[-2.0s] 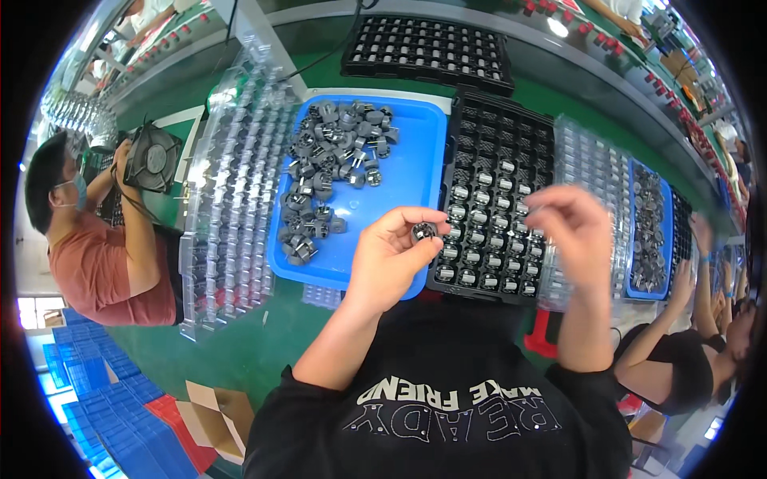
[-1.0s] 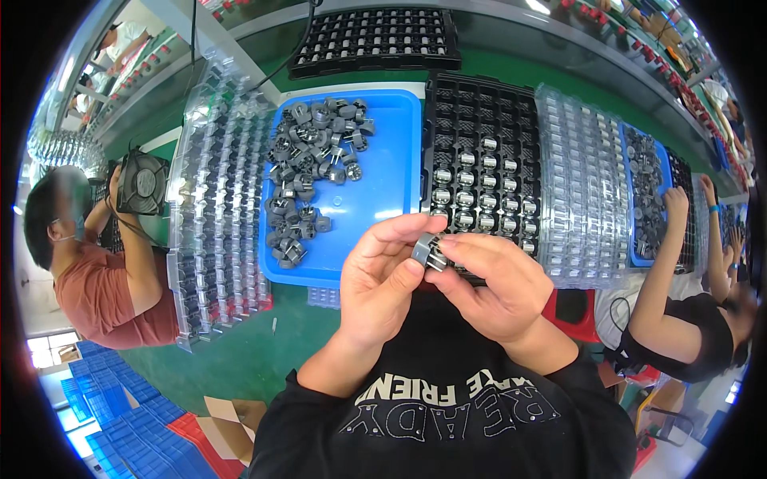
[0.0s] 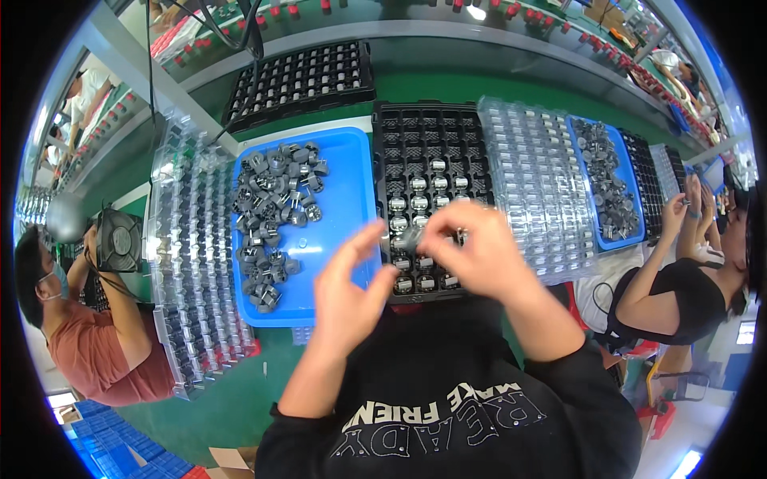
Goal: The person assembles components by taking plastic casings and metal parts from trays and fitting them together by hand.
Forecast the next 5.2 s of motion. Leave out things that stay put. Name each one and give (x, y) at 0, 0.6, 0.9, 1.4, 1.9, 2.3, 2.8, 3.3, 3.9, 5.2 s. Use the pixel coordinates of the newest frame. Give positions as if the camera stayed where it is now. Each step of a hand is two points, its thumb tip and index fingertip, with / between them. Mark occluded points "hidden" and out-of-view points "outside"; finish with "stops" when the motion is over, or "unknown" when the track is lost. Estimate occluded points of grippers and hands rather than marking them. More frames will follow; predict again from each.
gray plastic plug casing: hidden hidden (305, 225) (305, 224) (314, 232) (352, 246) (371, 262) (430, 205) (408, 232) (395, 305)
small silver metal part: hidden hidden hidden hidden (484, 155) (408, 266) (398, 277) (422, 153) (418, 184) (406, 303)
left hand: (379, 263)/(371, 231) (321, 220)/(311, 205) (316, 226)/(306, 220) (307, 234)/(297, 217) (325, 239)/(319, 214) (369, 261)/(352, 221) (376, 276)/(376, 249) (400, 174)/(394, 147) (400, 234)/(405, 198) (371, 328)/(398, 285)
right hand: (433, 238)/(438, 233) (504, 144)/(509, 140) (519, 114)/(534, 115) (531, 116)/(527, 112) (493, 160)/(485, 146) (408, 280)/(402, 255) (397, 290)/(393, 263) (421, 164)/(426, 152) (415, 194)/(413, 179) (405, 328)/(407, 302)

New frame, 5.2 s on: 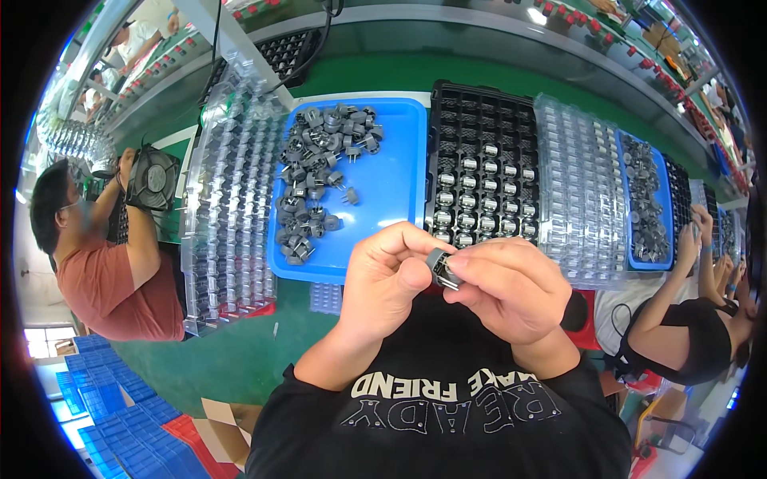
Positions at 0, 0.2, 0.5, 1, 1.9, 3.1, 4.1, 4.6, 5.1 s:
gray plastic plug casing: hidden hidden hidden (397, 242) (357, 232) (381, 223) (402, 250) (421, 259) (434, 207)
small silver metal part: hidden hidden hidden hidden hidden (542, 155) (411, 250) (426, 256) hidden
left hand: (415, 281)/(442, 250) (422, 276)/(443, 249) (450, 268)/(444, 239) (395, 257)/(396, 231) (363, 242)/(358, 219) (365, 236)/(371, 187) (402, 264)/(400, 229) (392, 264)/(382, 233) (319, 235)/(311, 217)
right hand: (443, 294)/(454, 263) (441, 289)/(452, 259) (456, 265)/(465, 254) (514, 155)/(512, 151) (594, 149)/(604, 152) (551, 157)/(547, 148) (420, 263)/(414, 241) (440, 259)/(442, 252) (448, 146)/(447, 142)

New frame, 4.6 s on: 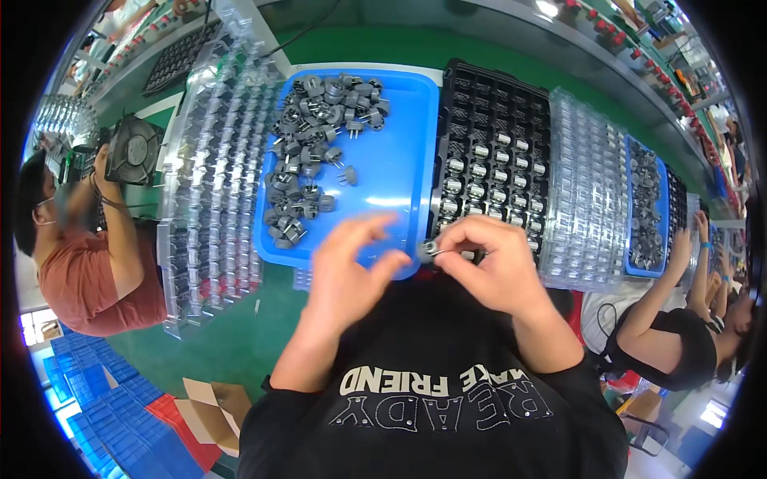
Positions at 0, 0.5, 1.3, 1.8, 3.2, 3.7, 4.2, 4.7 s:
gray plastic plug casing: (428, 251) (444, 195) (460, 127) stops
gray plastic plug casing: hidden (314, 204) (354, 202) (413, 236) (399, 212) (435, 229) (423, 241) (425, 251)
small silver metal part: hidden hidden hidden hidden (613, 129) (451, 227) (433, 242) (432, 250)
left hand: (392, 253)/(385, 219) (311, 216)/(303, 196) (359, 209)/(352, 185) (421, 248)/(416, 209) (383, 218)/(396, 186) (425, 243)/(436, 198) (418, 254)/(425, 215) (422, 263)/(426, 230)
right hand: (446, 252)/(449, 244) (457, 129)/(456, 125) (365, 213)/(366, 194) (422, 236)/(423, 227) (610, 132)/(612, 130) (451, 245)/(461, 218) (435, 256)/(440, 233) (434, 265)/(447, 251)

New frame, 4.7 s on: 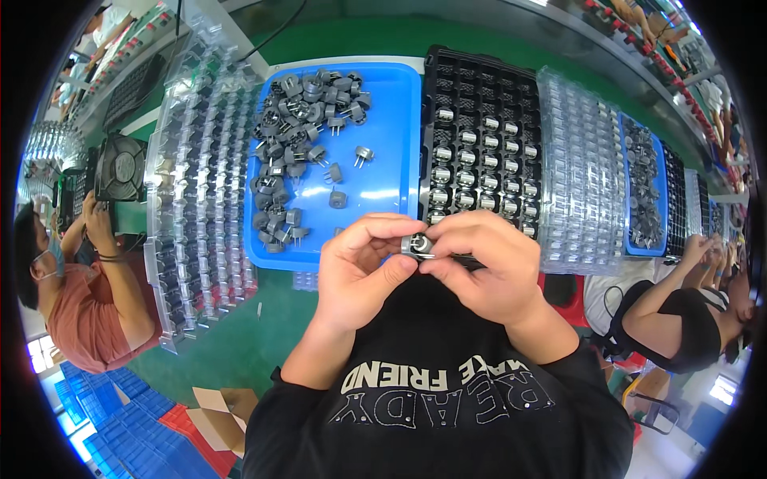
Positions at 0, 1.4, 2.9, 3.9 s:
gray plastic plug casing: hidden (325, 191) (413, 252) hidden
left hand: (412, 258)/(414, 224) (331, 183)/(332, 176) (382, 237)/(429, 226) (335, 185)/(334, 166)
right hand: (425, 259)/(437, 246) (591, 112)/(597, 115) (419, 271)/(422, 239) (477, 123)/(479, 113)

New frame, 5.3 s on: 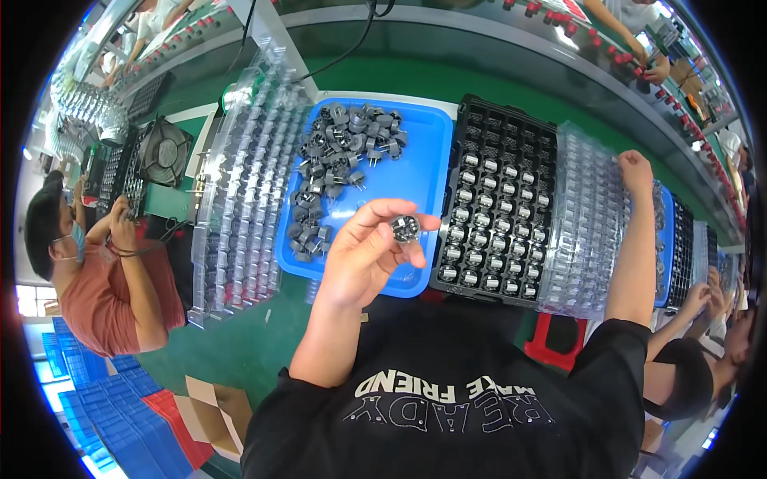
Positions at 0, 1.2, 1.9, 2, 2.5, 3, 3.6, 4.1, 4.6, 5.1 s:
gray plastic plug casing: (405, 228) (419, 234) (433, 243) (431, 244) (407, 259) (406, 268) (412, 259) hidden hidden hidden
small silver metal part: hidden hidden (562, 166) (528, 203) (418, 262) (416, 272) (419, 259) hidden hidden hidden
gray plastic plug casing: hidden hidden hidden hidden hidden hidden hidden (364, 255) (360, 253) (339, 245)
left hand: (383, 227)/(409, 206) (412, 249)/(426, 212) (421, 248)/(437, 222) (421, 250)/(436, 225) (394, 267)/(414, 235) (394, 279)/(411, 244) (412, 271)/(414, 242) (337, 232)/(336, 212) (369, 262)/(363, 240) (351, 246)/(358, 224)
right hand: (616, 156)/(619, 161) (617, 160)/(619, 155) (562, 171)/(560, 157) (526, 207)/(523, 187) (407, 279)/(422, 250) (404, 300)/(418, 262) (421, 278)/(433, 267) (557, 183)/(555, 182) (544, 183)/(541, 182) (616, 199)/(627, 201)

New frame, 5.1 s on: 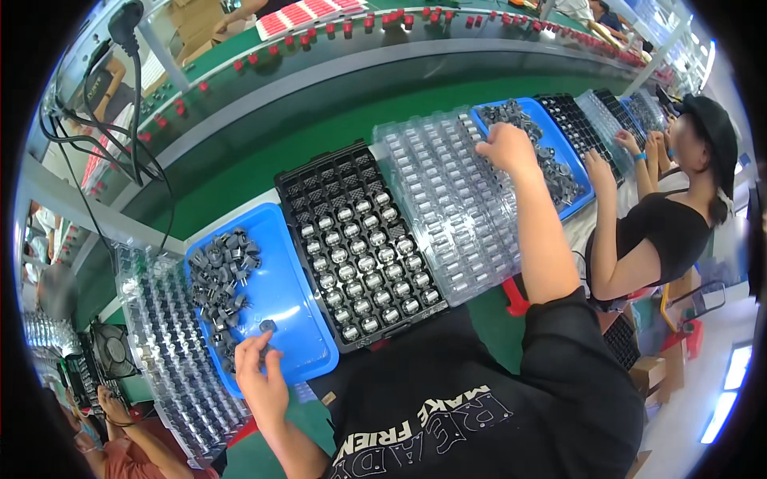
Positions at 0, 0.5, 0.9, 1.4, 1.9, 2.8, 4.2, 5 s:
gray plastic plug casing: (264, 357) (266, 329) (260, 319) (294, 326) (298, 343) (327, 336) hidden hidden
small silver metal part: hidden (487, 149) (494, 139) (367, 264) (300, 345) (329, 335) hidden hidden
gray plastic plug casing: (268, 327) (268, 327) (268, 327) (268, 327) (268, 327) (268, 327) (255, 339) (267, 333)
left hand: (271, 353)/(264, 334) (257, 328)/(259, 317) (249, 332)/(249, 307) (273, 340)/(276, 318) (288, 365)/(278, 326) (325, 348)/(305, 325) (259, 339)/(253, 328) (271, 334)/(268, 322)
right hand: (476, 150)/(489, 141) (494, 148)/(494, 145) (499, 138)/(498, 133) (372, 261)/(360, 246) (309, 357)/(295, 341) (339, 335)/(342, 327) (480, 154)/(494, 150) (491, 157)/(495, 151)

